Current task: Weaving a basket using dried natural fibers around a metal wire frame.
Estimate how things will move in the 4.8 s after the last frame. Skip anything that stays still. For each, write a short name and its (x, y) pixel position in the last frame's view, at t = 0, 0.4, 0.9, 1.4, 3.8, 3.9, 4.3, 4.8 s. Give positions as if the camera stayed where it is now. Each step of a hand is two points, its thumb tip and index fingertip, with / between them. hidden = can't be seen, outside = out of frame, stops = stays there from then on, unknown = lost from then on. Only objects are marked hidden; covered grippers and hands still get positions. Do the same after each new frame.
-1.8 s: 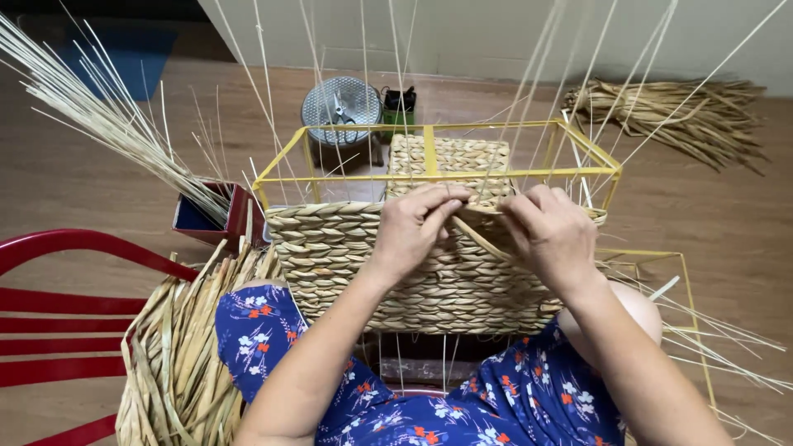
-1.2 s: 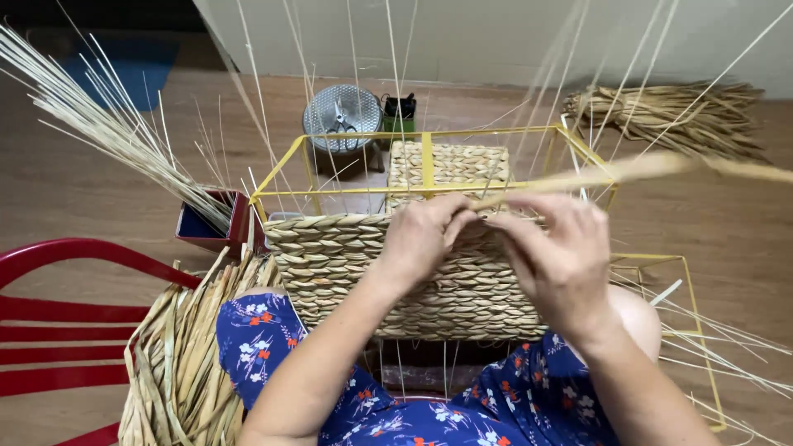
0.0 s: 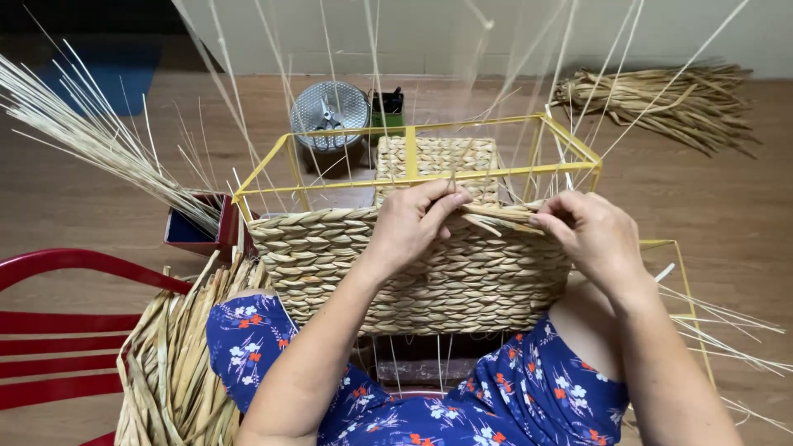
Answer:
woven basket on yellow wire frame: (419, 245) (415, 245) (414, 248) (412, 243) (405, 250) (405, 250) (405, 250) (398, 240)
long dried fiber strand: hidden hidden hidden hidden (192, 285) (208, 280) (410, 314) (489, 290)
dried fiber weaving strand: (502, 214) (489, 217) (498, 221) (607, 118) (506, 238) (479, 228) (492, 243) (511, 241)
left hand: (463, 201)/(468, 197) (452, 207)/(454, 176) (474, 213)/(470, 204) (479, 201)/(481, 196) (187, 302)/(188, 294) (204, 300)/(205, 289) (447, 310)/(453, 283) (459, 209)/(459, 189)
right hand: (539, 218)/(549, 211) (491, 232)/(511, 215) (510, 228)/(509, 221) (486, 224)/(484, 212) (553, 211)/(544, 212) (503, 237)/(497, 234) (564, 286)/(559, 276) (728, 217)/(748, 184)

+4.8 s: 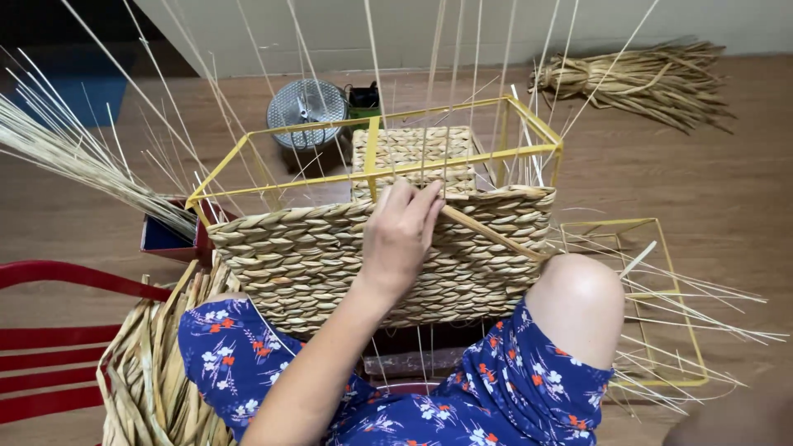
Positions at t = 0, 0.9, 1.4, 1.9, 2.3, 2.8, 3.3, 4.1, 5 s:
long dried fiber strand: (473, 284) (622, 231) (612, 233) (565, 215) (649, 148) (523, 200) (659, 231) (660, 142) (649, 246)
dried fiber weaving strand: (493, 233) (417, 316) (471, 220) (582, 253) (500, 229) (510, 228) (497, 210) (502, 222) (515, 233)
left hand: (440, 203)/(439, 183) (441, 222)/(443, 213) (451, 203)/(457, 197) (453, 213)/(455, 202) (465, 197)/(461, 193) (460, 192)/(466, 185) (476, 206)/(469, 161) (479, 206)/(480, 189) (457, 190)/(464, 175)
right hand: (696, 196)/(714, 162) (448, 208)/(456, 196) (498, 234)/(501, 223) (473, 193)/(473, 176) (531, 199)/(512, 193) (539, 203)/(555, 190) (516, 215)/(521, 208) (512, 184)/(509, 178) (545, 217)/(553, 205)

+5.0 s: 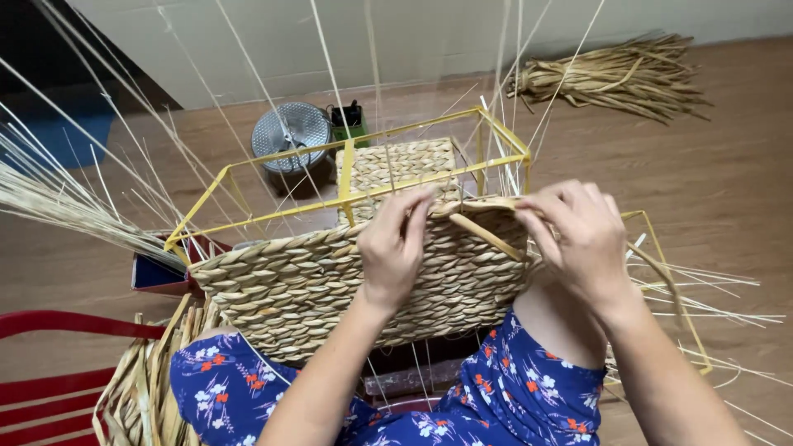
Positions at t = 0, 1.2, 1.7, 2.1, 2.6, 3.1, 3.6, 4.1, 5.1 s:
long dried fiber strand: (619, 242) (649, 171) (556, 242) (524, 220) (568, 165) (663, 191) (548, 193) (556, 226) (527, 196)
dried fiber weaving strand: (489, 237) (503, 219) (519, 197) (532, 194) (524, 204) (516, 214) (553, 232) (553, 190) (496, 133)
left hand: (425, 200)/(429, 185) (483, 198)/(475, 194) (483, 186)/(485, 184) (487, 214)/(489, 177) (495, 192)/(491, 188) (497, 197)/(501, 188) (507, 188)/(509, 180) (487, 183)/(490, 174) (521, 192)/(517, 183)
right hand: (517, 218)/(523, 207) (554, 199)/(527, 195) (545, 204)/(543, 202) (536, 230)/(542, 217) (531, 195)/(523, 182) (525, 182)/(527, 176) (557, 196)/(557, 165) (565, 187)/(572, 181) (533, 176)/(522, 160)

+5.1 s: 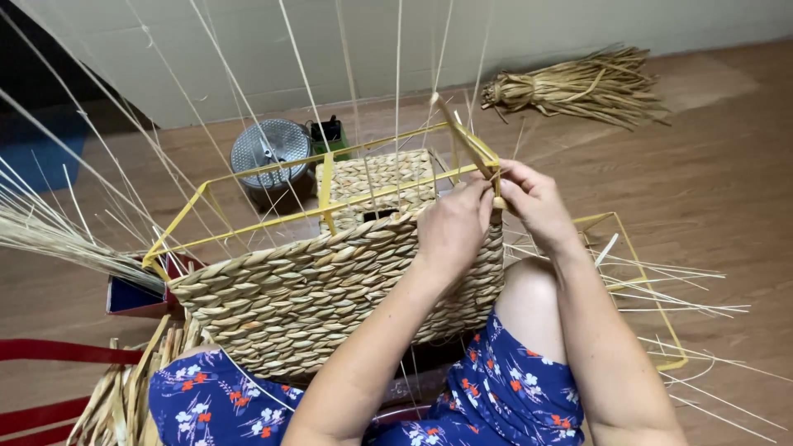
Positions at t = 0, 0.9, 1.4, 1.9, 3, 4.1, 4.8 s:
long dried fiber strand: (498, 198) (528, 232) stops
dried fiber weaving strand: (465, 139) (559, 188) (539, 177) stops
thin pale binding string: hidden hidden hidden hidden (139, 297) (348, 362) (316, 386)
left hand: (491, 194)/(487, 185) (87, 285)/(79, 274) (224, 240)/(229, 231) (259, 250)/(259, 242) (73, 298)/(65, 283) outside (265, 312)/(285, 282)
right hand: (503, 178)/(491, 164) (625, 156)/(628, 153) unknown

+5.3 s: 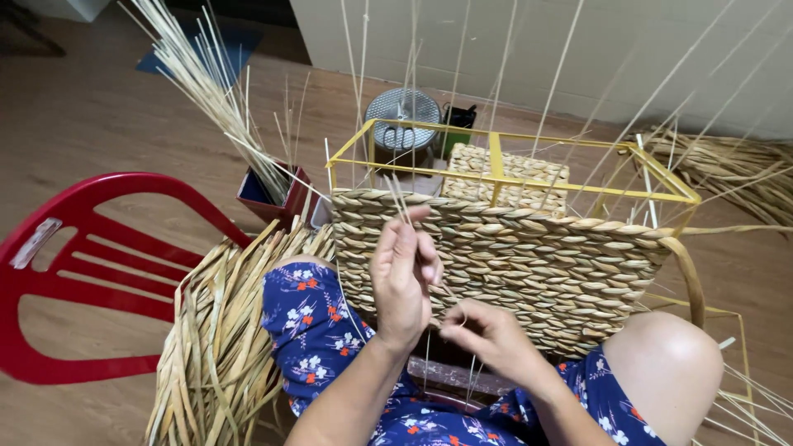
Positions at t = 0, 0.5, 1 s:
thin pale binding string: (440, 285) (529, 262) outside
left hand: (410, 229)/(430, 214) (446, 208)/(464, 199) (550, 238)/(566, 230)
right hand: (449, 329)/(450, 326) (594, 288)/(590, 286) outside

